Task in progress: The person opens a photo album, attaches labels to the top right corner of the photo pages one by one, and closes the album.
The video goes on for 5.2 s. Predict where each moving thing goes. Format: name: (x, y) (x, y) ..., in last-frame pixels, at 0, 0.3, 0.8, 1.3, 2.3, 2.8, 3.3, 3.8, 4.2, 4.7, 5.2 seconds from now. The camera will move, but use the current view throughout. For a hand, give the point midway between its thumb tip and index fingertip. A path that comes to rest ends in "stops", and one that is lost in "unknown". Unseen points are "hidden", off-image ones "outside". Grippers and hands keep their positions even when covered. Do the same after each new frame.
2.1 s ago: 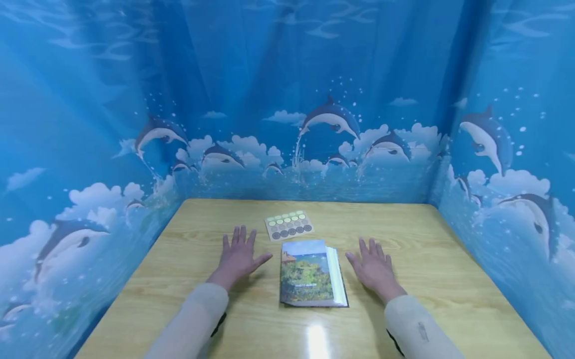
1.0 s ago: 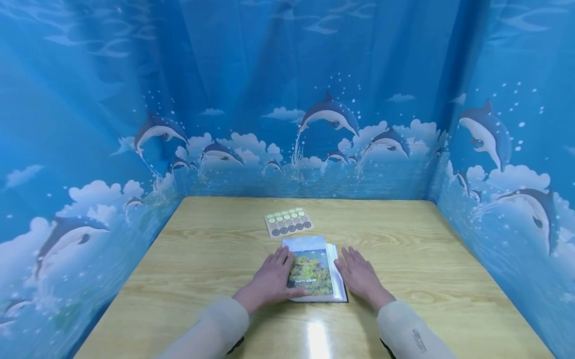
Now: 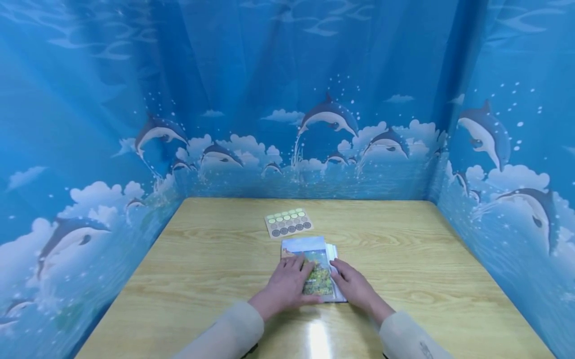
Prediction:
photo album: (313, 270) (312, 270) (310, 270) (309, 268) (307, 267) (298, 265) (286, 266) stops
left hand: (318, 281) (316, 281) (313, 280) (310, 279) (293, 269) (260, 262) (234, 268) (230, 278) (233, 282) (285, 271) (302, 279)
right hand: (331, 267) (330, 271) (326, 274) (325, 276) (325, 277) (325, 276) stops

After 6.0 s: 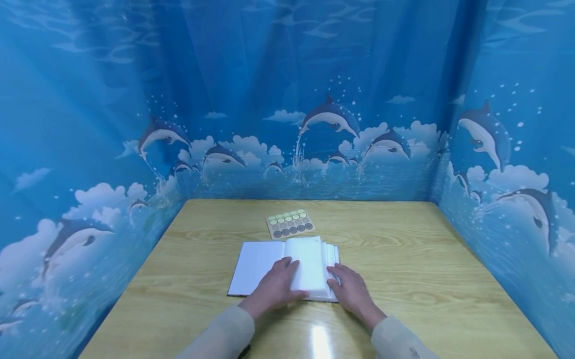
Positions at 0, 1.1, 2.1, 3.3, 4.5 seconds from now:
left hand: (302, 278) (285, 272) (239, 273) (272, 272) (298, 277)

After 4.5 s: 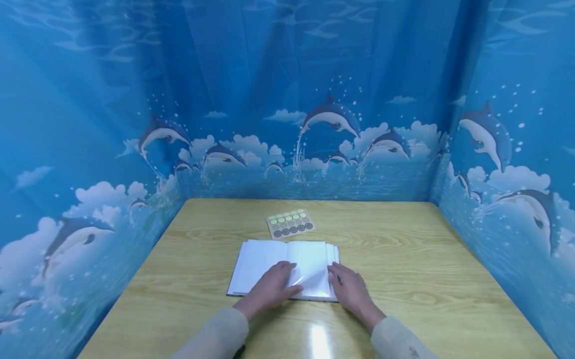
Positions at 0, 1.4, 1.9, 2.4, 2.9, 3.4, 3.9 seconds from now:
left hand: (298, 277) (300, 289) (294, 278) (285, 279) (271, 277) (245, 269) (241, 280)

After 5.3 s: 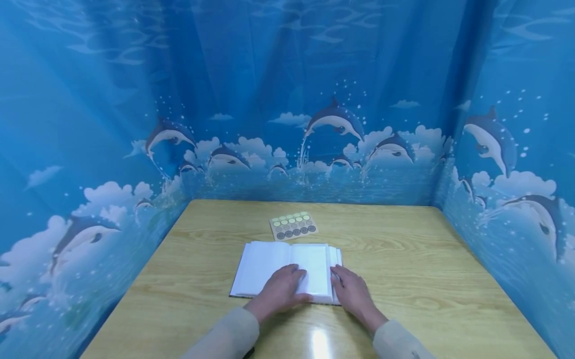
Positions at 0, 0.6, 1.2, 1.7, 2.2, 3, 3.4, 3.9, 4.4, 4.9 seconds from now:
left hand: (308, 286) (304, 286) (278, 262) (251, 258) (245, 267) (245, 283) (241, 280) (249, 253) (260, 237) (267, 231)

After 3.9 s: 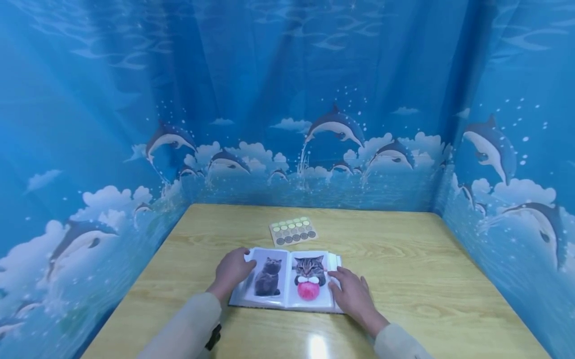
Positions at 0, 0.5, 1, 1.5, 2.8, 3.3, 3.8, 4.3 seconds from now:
sheet of round labels: (293, 231) (293, 231) (293, 231) (293, 231) (298, 216) (306, 213) (311, 230) (313, 241)
left hand: (249, 259) (260, 242) (267, 236) (270, 239) (277, 221) (283, 221) (287, 237) (290, 246)
right hand: (329, 279) (324, 255) (322, 236) (321, 234) (323, 219) (335, 219) (338, 232) (340, 242)

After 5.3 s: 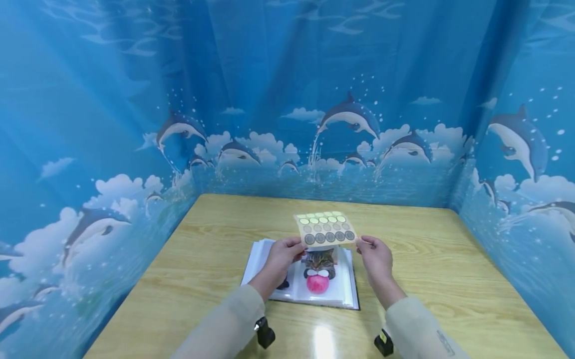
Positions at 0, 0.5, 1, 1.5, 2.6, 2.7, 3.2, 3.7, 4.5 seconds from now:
sheet of round labels: (325, 229) (317, 243) (321, 244) (324, 241) (328, 243) (329, 243) (339, 247) (356, 252) (390, 272)
round gray label: (309, 239) (314, 243) hidden hidden hidden hidden hidden (364, 258) (383, 249)
left hand: (305, 244) (309, 246) (315, 248) (320, 250) (324, 254) (325, 254) (335, 254) (349, 259) (368, 276)
right hand: (359, 239) (322, 245) (316, 250) (322, 251) (327, 254) (328, 254) (341, 253) (365, 254) (386, 250)

